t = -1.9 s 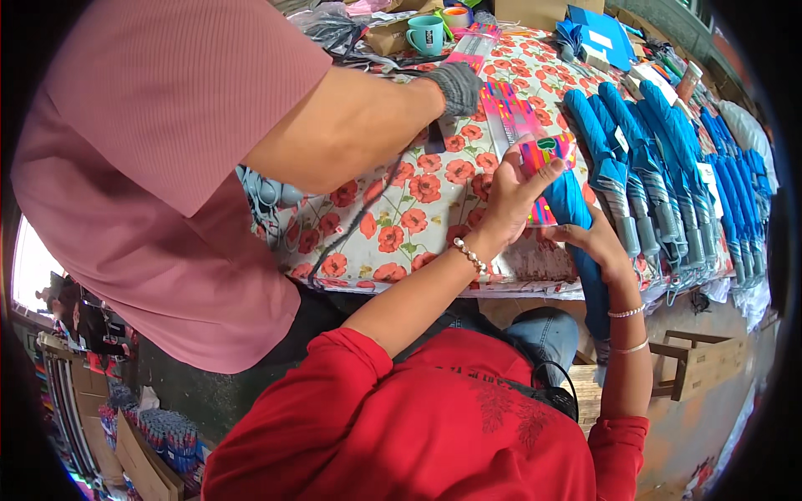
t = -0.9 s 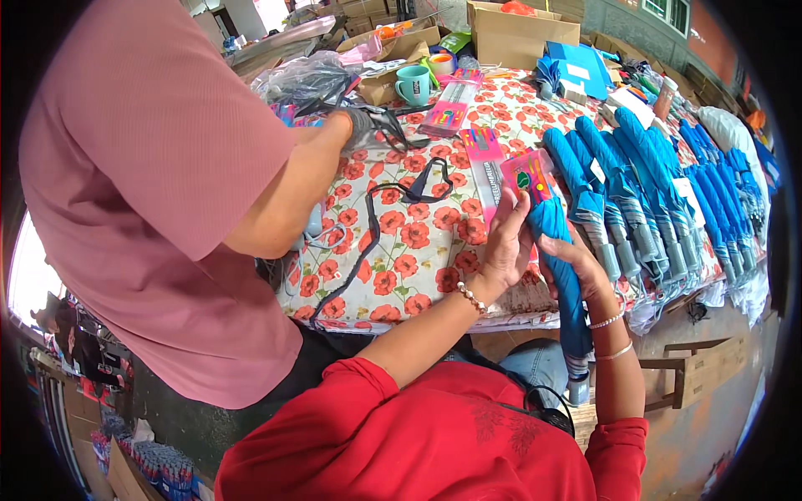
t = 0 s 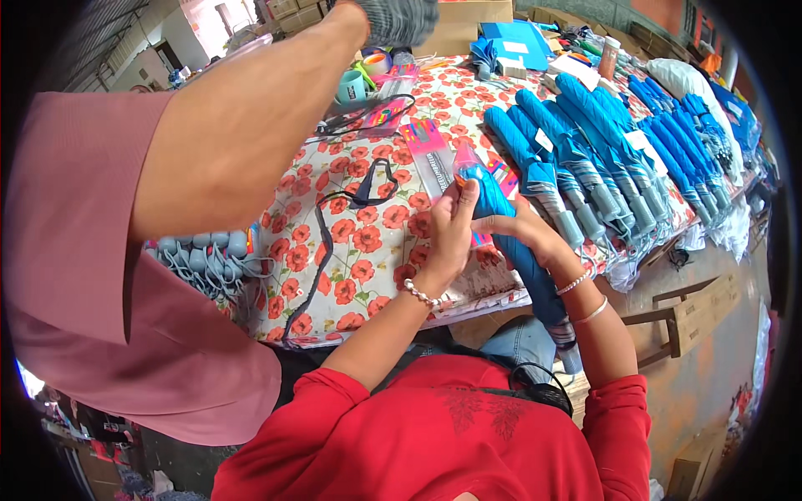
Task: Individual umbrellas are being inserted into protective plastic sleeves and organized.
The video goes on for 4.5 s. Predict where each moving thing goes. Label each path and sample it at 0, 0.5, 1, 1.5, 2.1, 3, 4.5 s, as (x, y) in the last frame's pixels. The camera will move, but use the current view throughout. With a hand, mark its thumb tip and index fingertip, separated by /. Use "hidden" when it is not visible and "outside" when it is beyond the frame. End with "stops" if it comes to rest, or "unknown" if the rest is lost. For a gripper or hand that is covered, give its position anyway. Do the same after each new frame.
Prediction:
blue folded umbrella with grey handle: (524, 259) (520, 266) (527, 266) (527, 267) (511, 264) (441, 223) (442, 249)
pink printed plastic umbrella sleeve: (471, 169) (466, 171) (480, 162) (487, 154) (469, 152) (374, 141) (336, 144)
left hand: (471, 180)/(481, 185) (483, 195)/(494, 189) (501, 193)/(512, 185) (516, 213)/(528, 191) (478, 190)/(483, 152) (413, 142)/(403, 130) (347, 149)/(365, 124)
right hand: (480, 226)/(480, 219) (483, 240)/(484, 240) (497, 247)/(489, 227) (510, 246)/(503, 251) (509, 252)/(489, 260) (481, 265)/(477, 195) (467, 223)/(482, 149)

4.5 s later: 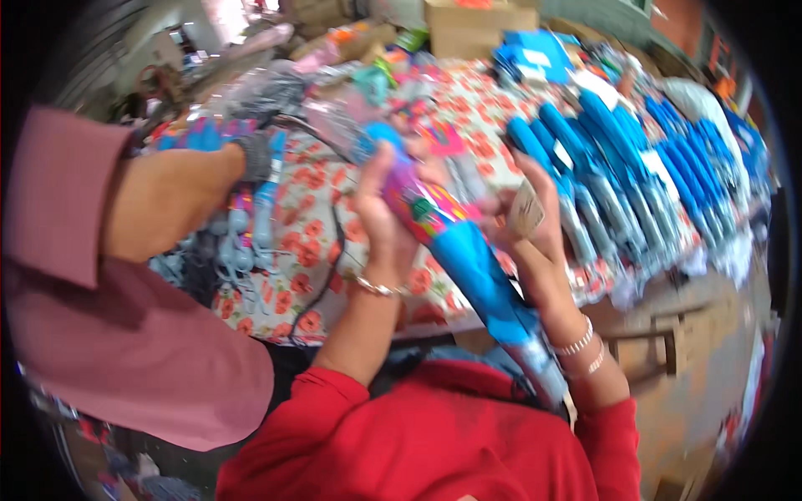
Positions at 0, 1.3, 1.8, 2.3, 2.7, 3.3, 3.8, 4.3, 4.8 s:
blue folded umbrella with grey handle: (466, 257) (457, 260) (453, 263) (487, 221) (428, 170) (477, 166) (451, 188) (438, 185) (442, 197)
pink printed plastic umbrella sleeve: (366, 140) (376, 161) (372, 159) (428, 117) (341, 80) (429, 110) (409, 152) (401, 141) (389, 120)
left hand: (378, 146)/(397, 123) (399, 172)/(405, 148) (403, 173)/(408, 154) (513, 212)/(508, 199) (455, 152)/(451, 141) (473, 171)/(487, 124) (487, 179)/(483, 173) (411, 118)/(422, 115) (388, 79)/(395, 85)
right hand: (495, 233)/(513, 160) (470, 272)/(481, 229) (471, 275)/(473, 243) (503, 243)/(514, 203) (512, 285)/(541, 226) (544, 295)/(536, 271) (514, 268)/(553, 208) (494, 292)/(521, 231) (484, 254)/(494, 213)

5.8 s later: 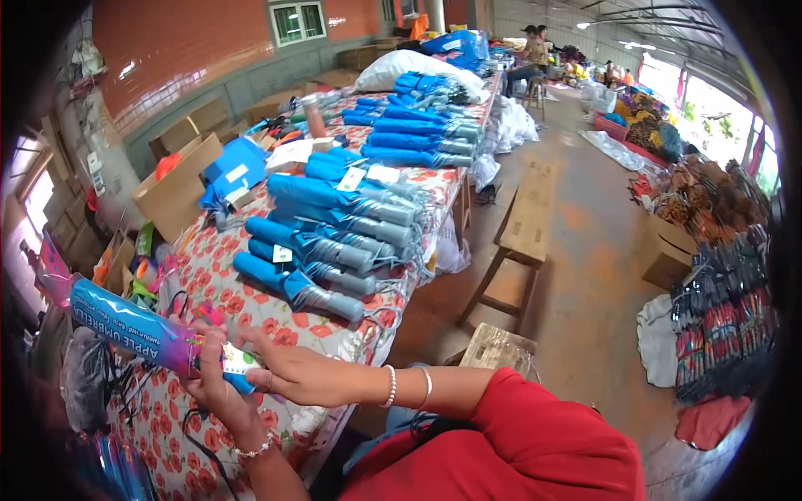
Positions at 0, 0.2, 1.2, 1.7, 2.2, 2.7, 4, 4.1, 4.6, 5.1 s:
blue folded umbrella with grey handle: (190, 351) (206, 336) (201, 335) (150, 357) (152, 341) (167, 373) (194, 326) (205, 314) (207, 335) (208, 353)
pink printed plastic umbrella sleeve: (132, 328) (150, 304) (144, 302) (95, 345) (102, 308) (107, 360) (163, 307) (185, 308) (196, 327) (192, 348)
left hand: (203, 341)/(210, 328) (243, 339)/(240, 322) (242, 328)/(230, 312) (165, 338)/(137, 300) (196, 355)/(171, 307) (101, 360)/(105, 323) (106, 294)/(144, 279) (140, 294)/(178, 279) (127, 289)/(146, 273) (112, 317)/(125, 274)
right hand: (252, 374)/(242, 337) (263, 359)/(261, 337) (269, 356)/(269, 338) (301, 434)/(281, 409) (275, 432)/(261, 413) (304, 424)/(281, 391) (317, 380)/(311, 349) (313, 375)/(307, 337) (329, 369)/(315, 325) (300, 372)/(277, 352)

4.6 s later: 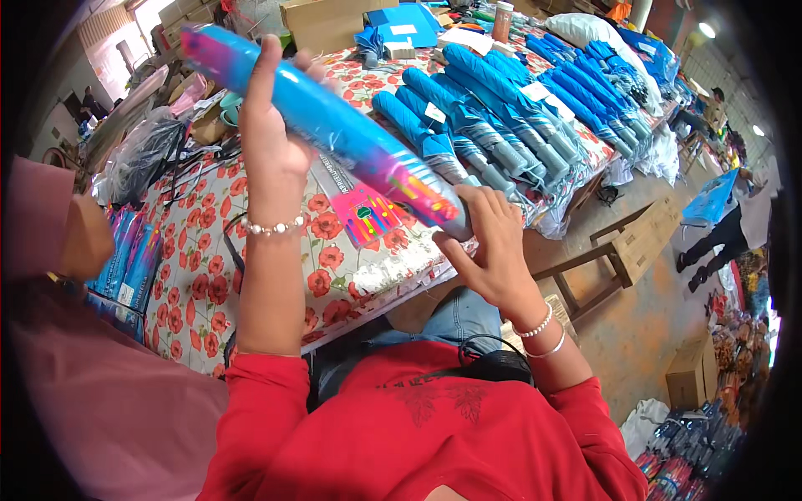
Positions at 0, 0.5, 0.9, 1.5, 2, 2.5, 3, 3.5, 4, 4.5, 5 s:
blue folded umbrella with grey handle: (338, 132) (329, 149) (311, 172) (332, 183) (324, 196) (316, 192) (329, 178) (325, 165) (350, 154) (374, 187) (412, 153)
pink printed plastic umbrella sleeve: (323, 121) (314, 135) (299, 158) (322, 170) (316, 181) (308, 181) (296, 166) (311, 155) (344, 151) (371, 181) (414, 140)
left hand: (268, 45)/(292, 47) (229, 65)/(271, 35) (210, 78)/(254, 43) (258, 88)/(294, 74) (259, 103)/(293, 97) (249, 105)/(282, 97) (231, 91)/(244, 96) (230, 111)/(270, 77) (327, 117)/(343, 114) (363, 141)/(371, 142) (406, 152)/(411, 131)
right hand: (442, 237)/(458, 185) (421, 222)/(398, 191) (414, 262)/(385, 227) (416, 253)/(418, 236) (405, 255)/(407, 239) (410, 245)/(397, 238) (418, 267)/(437, 242) (432, 233)/(393, 236) (446, 192)/(424, 178) (423, 223)/(419, 215) (413, 189)/(404, 151)

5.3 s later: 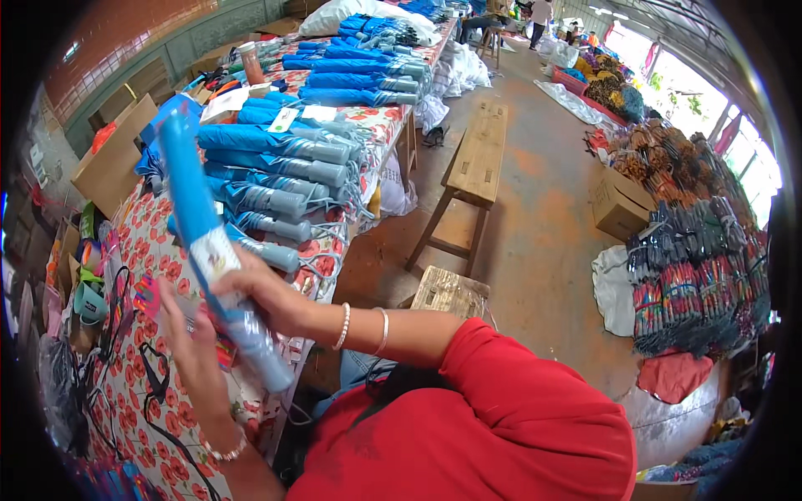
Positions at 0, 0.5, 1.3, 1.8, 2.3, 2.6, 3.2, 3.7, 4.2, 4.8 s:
blue folded umbrella with grey handle: (215, 257) (170, 230) (228, 193) (225, 212) (252, 188) (257, 206) (278, 205) (268, 244) (220, 248) (111, 372)
pink printed plastic umbrella sleeve: (211, 244) (168, 217) (236, 179) (229, 198) (259, 172) (263, 188) (283, 190) (238, 257) (203, 242) (110, 343)
left hand: (199, 314)/(170, 283) (193, 329)/(184, 307) (212, 325)/(190, 311) (187, 342)/(182, 337) (208, 342)/(202, 322) (205, 342)/(204, 333) (233, 341)/(224, 327) (243, 348)/(230, 335) (234, 349)/(216, 331) unknown
right hand: (219, 286)/(204, 254) (191, 324)/(193, 228) (220, 174)/(255, 132) (257, 142)/(216, 142) (266, 142)/(227, 168) (279, 140)/(234, 164) (297, 146)/(260, 170) (305, 140)/(278, 148) (263, 158)/(235, 154) (163, 389)/(122, 328)

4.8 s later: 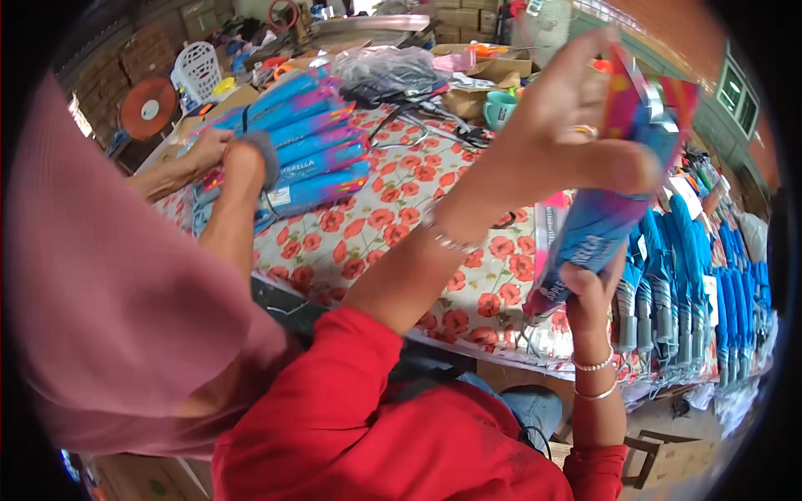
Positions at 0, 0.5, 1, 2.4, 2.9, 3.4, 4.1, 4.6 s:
blue folded umbrella with grey handle: (599, 219) (545, 239) (556, 225) (442, 169) stops
pink printed plastic umbrella sleeve: (604, 207) (541, 226) (553, 210) (441, 164) stops
blue folded umbrella with grey handle: (625, 282) (625, 282) (625, 282) (623, 274) (606, 309) (631, 334) (638, 314) (597, 431)
left hand: (648, 177)/(607, 43) (615, 96)/(622, 89) (555, 6)/(575, 39) (508, 168)/(493, 160) (556, 115)/(595, 141) (665, 253)/(681, 239) (668, 259)/(677, 246) (595, 413)/(602, 403)
right hand: (571, 269)/(595, 207) (520, 301)/(529, 266) (532, 325)/(528, 296) (611, 329)/(629, 305) (633, 410)/(667, 363) (625, 353)/(674, 300) (607, 325)/(621, 301) (546, 416)/(534, 407)

